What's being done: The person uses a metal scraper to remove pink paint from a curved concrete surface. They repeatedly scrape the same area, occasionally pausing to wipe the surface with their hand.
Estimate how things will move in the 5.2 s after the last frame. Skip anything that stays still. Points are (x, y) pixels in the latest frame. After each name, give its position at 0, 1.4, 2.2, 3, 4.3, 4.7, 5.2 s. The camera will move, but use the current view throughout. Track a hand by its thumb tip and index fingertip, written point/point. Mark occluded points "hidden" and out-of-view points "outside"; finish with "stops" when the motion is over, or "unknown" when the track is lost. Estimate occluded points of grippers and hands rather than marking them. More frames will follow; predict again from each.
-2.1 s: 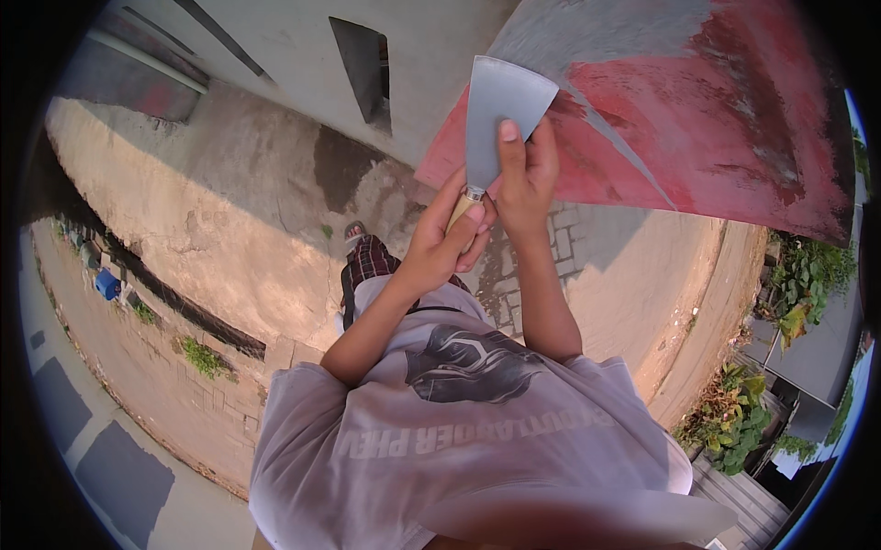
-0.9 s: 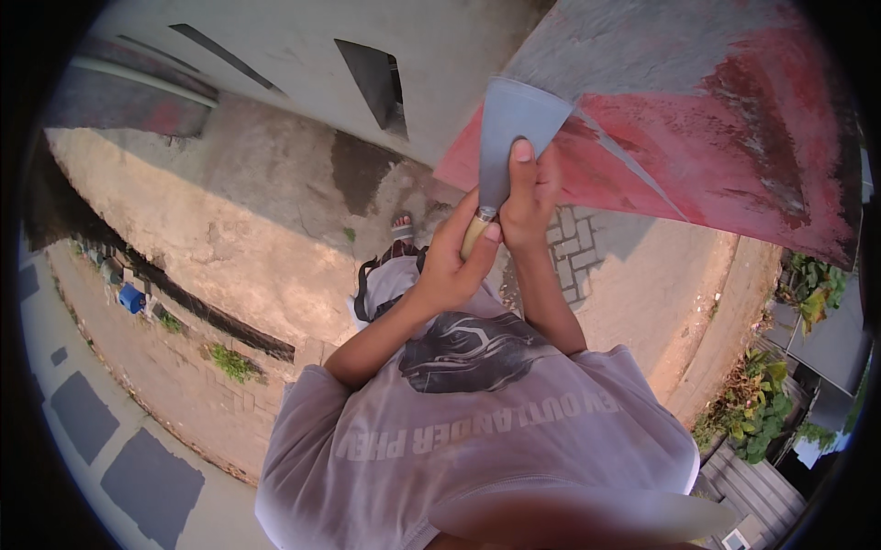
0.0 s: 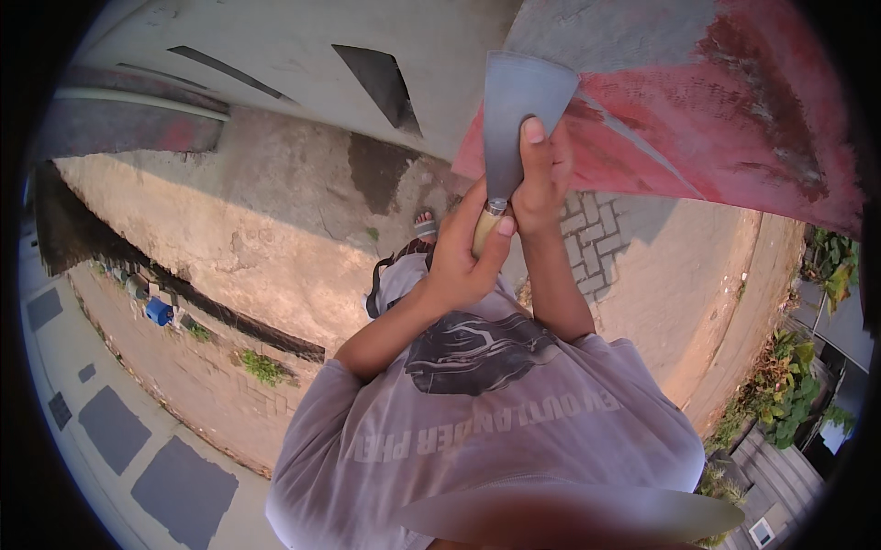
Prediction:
metal scraper with wooden handle: (509, 137) (505, 132) (503, 148) (495, 127) (490, 125) (496, 128) (485, 123)
left hand: (503, 225)/(502, 176) (491, 213)/(489, 172) (490, 220)/(491, 183) (484, 205)/(485, 163) (480, 206)/(478, 163) (486, 195)/(487, 153) (472, 196)/(474, 157)
right hand: (531, 120)/(503, 110) (526, 121)/(498, 115) (524, 134)/(496, 124) (520, 119)/(489, 108) (519, 115)/(487, 106) (532, 102)/(498, 95) (518, 111)/(483, 97)

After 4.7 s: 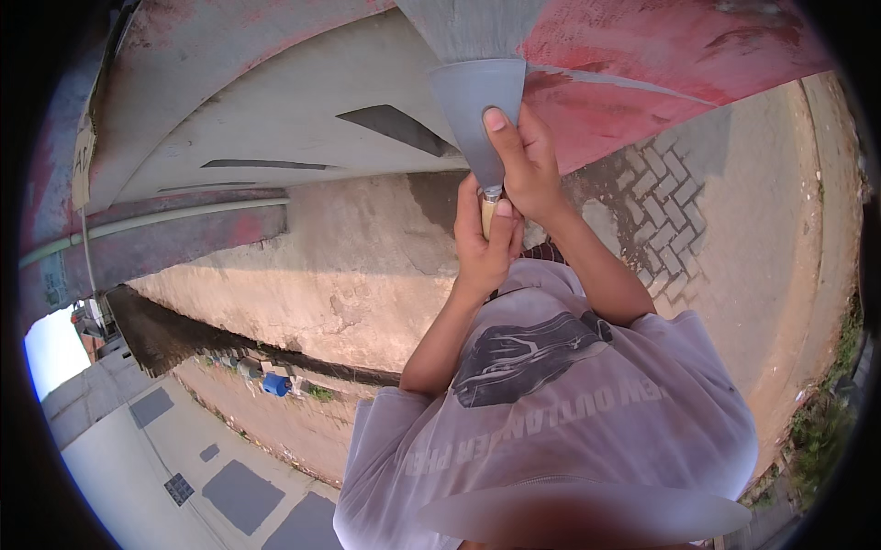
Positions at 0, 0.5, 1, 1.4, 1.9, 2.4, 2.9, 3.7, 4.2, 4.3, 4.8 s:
metal scraper with wooden handle: (483, 133) (474, 133) (474, 128) (475, 124) (476, 128) (476, 131) (477, 125) (478, 118) (479, 113) (477, 123) (481, 110)
left hand: (503, 195)/(493, 156) (494, 200)/(485, 164) (494, 202)/(485, 165) (494, 200)/(478, 159) (501, 208)/(480, 166) (498, 210)/(478, 171) (495, 205)/(481, 162) (495, 205)/(480, 165) (507, 212)/(481, 171) stops
right hand: (493, 98)/(469, 104) (488, 111)/(461, 112) (485, 111)/(459, 110) (489, 100)/(457, 102) (495, 100)/(459, 104) (491, 107)/(456, 110) (494, 103)/(464, 106) (496, 98)/(460, 103) (504, 92)/(464, 103) (504, 89)/(465, 101) (506, 82)/(466, 92)

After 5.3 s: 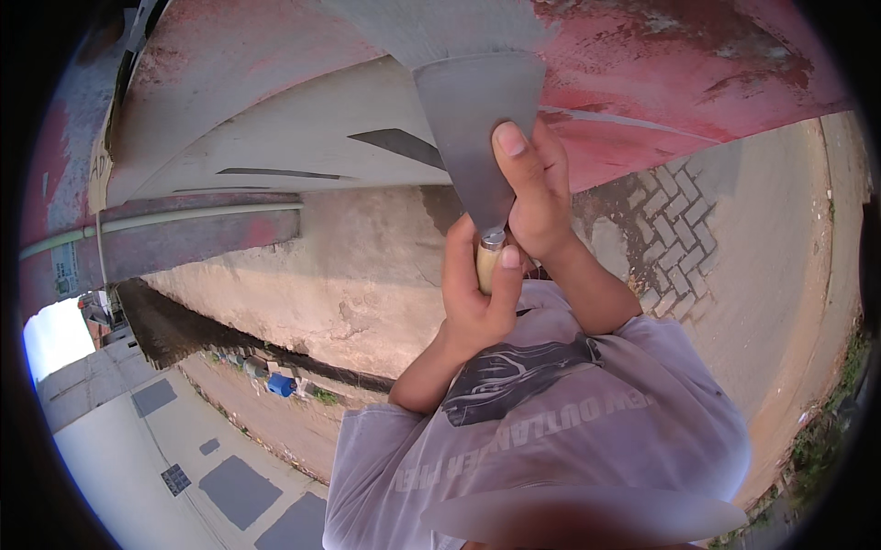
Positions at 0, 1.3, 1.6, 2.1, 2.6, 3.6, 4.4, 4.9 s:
metal scraper with wooden handle: (485, 151) (487, 165) (556, 124) (619, 259) (630, 293) (497, 163) (481, 164) (486, 159)
left hand: (506, 252)/(486, 205) (518, 250)/(504, 201) (541, 238)/(541, 185) (446, 268)/(443, 258) (529, 253)/(536, 237) (496, 240)/(520, 207) (485, 254)/(493, 221) (491, 263)/(494, 232)
right hand: (505, 135)/(466, 140) (506, 115)/(467, 126) (580, 106)/(552, 131) (651, 295)/(643, 294) (633, 273)/(630, 275) (526, 126)/(505, 140) (522, 126)/(474, 128) (537, 113)/(481, 121)

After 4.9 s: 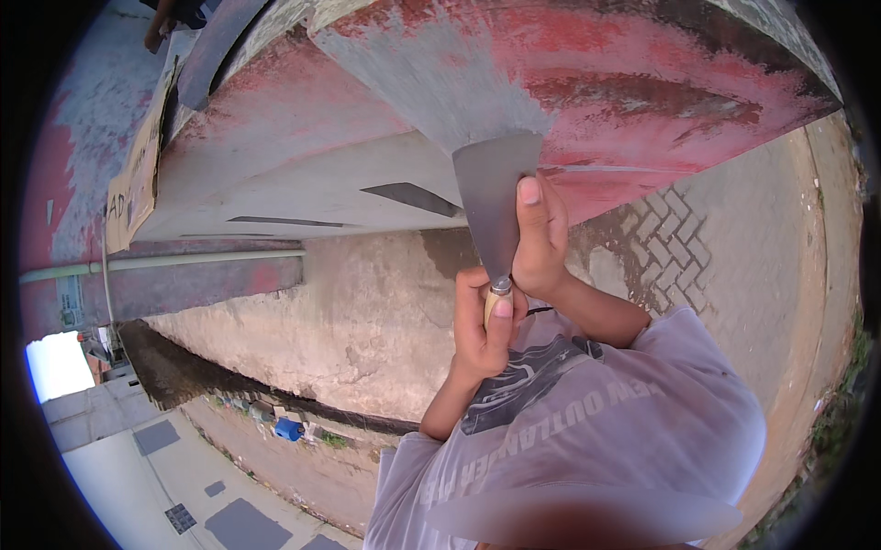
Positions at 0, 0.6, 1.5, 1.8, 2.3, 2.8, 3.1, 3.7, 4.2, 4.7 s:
metal scraper with wooden handle: (497, 214) (499, 212) (500, 209) (496, 208) (493, 193) (491, 200) (500, 195) (513, 176) (495, 202) (505, 208)
left hand: (506, 301)/(505, 274) (501, 304)/(501, 276) (506, 301)/(502, 270) (503, 304)/(502, 271) (485, 286)/(492, 260) (494, 289)/(501, 264) (496, 293)/(506, 267) (523, 296)/(527, 260) stops
right hand: (538, 176)/(492, 183) (543, 174)/(496, 184) (548, 168)/(496, 169) (545, 167)/(493, 175) (532, 167)/(488, 174) (525, 170)/(492, 184) (537, 164)/(499, 178) (561, 135)/(506, 153) (534, 152)/(485, 163) (544, 154)/(493, 161)

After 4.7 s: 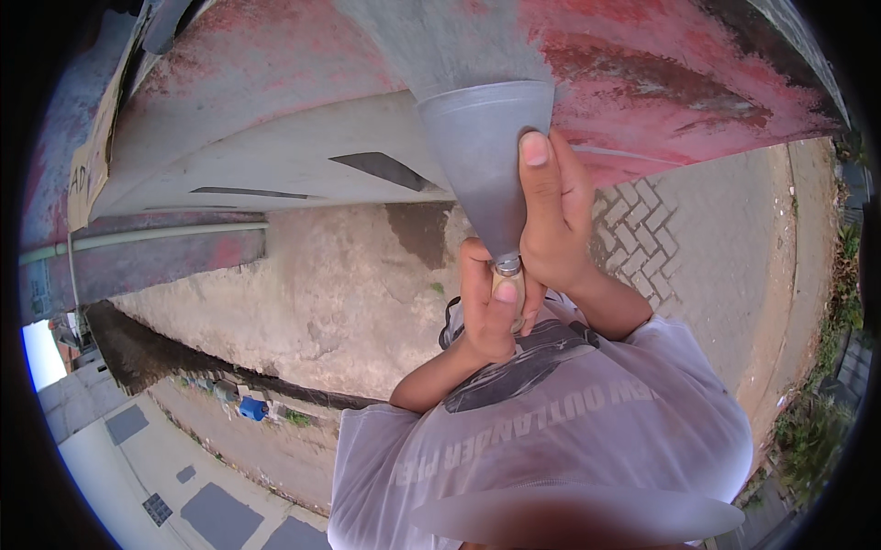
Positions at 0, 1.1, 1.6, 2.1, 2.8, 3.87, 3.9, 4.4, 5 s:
metal scraper with wooden handle: (496, 181) (474, 212) (567, 234) (624, 257) (380, 328) (575, 320) (583, 315) (711, 247) (672, 208)
left hand: (507, 282)/(511, 245) (464, 261)/(474, 242) (536, 270)/(551, 257) (534, 293)/(546, 271) (414, 401)/(415, 395) (549, 323)/(550, 299) (555, 321)/(556, 293) (676, 323)/(697, 221) (608, 276)/(644, 182)
right hand: (549, 126)/(487, 129) (576, 296)/(577, 303) (588, 295)/(578, 299) (628, 252)/(607, 238) (400, 344)/(384, 322) (562, 324)/(543, 308) (569, 318)/(551, 298) (762, 222)/(736, 178) (742, 184)/(724, 147)

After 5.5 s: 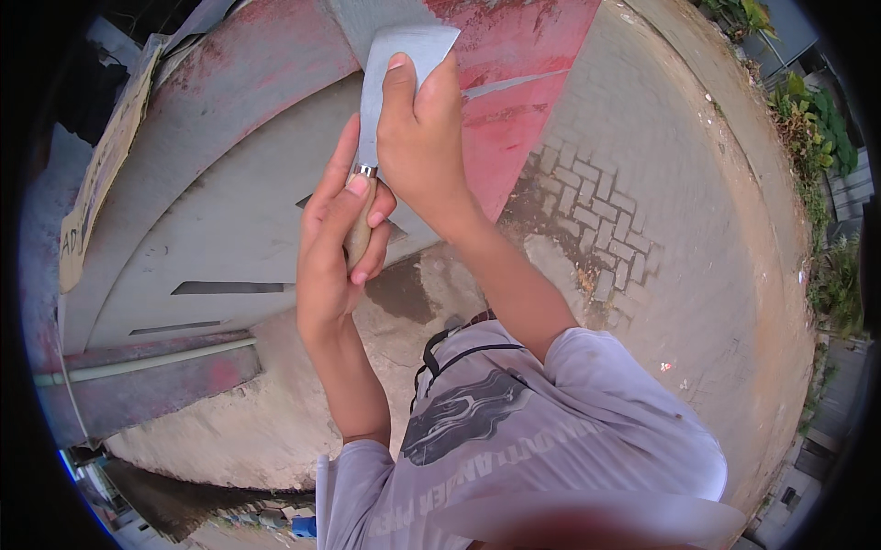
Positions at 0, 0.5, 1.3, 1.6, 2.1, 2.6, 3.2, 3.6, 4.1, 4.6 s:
metal scraper with wooden handle: (385, 117) (433, 226) (505, 190) (486, 195) (440, 90) (410, 212) (420, 119) (425, 106) stops
left hand: (362, 176)/(365, 124) (420, 280)/(400, 244) (448, 122)/(428, 51) (423, 147)/(413, 85) (396, 426)/(382, 413) (381, 326)/(376, 312) (473, 188)/(452, 160) (468, 176)/(469, 166) stops
right hand: (406, 60)/(403, 63) (424, 222)/(404, 245) (503, 198)/(498, 199) (493, 183)/(490, 201) (457, 87)/(445, 117) (408, 185)/(404, 203) (432, 79)/(427, 106) (441, 68)/(418, 104) (438, 68)/(417, 108) (440, 68)/(415, 110)

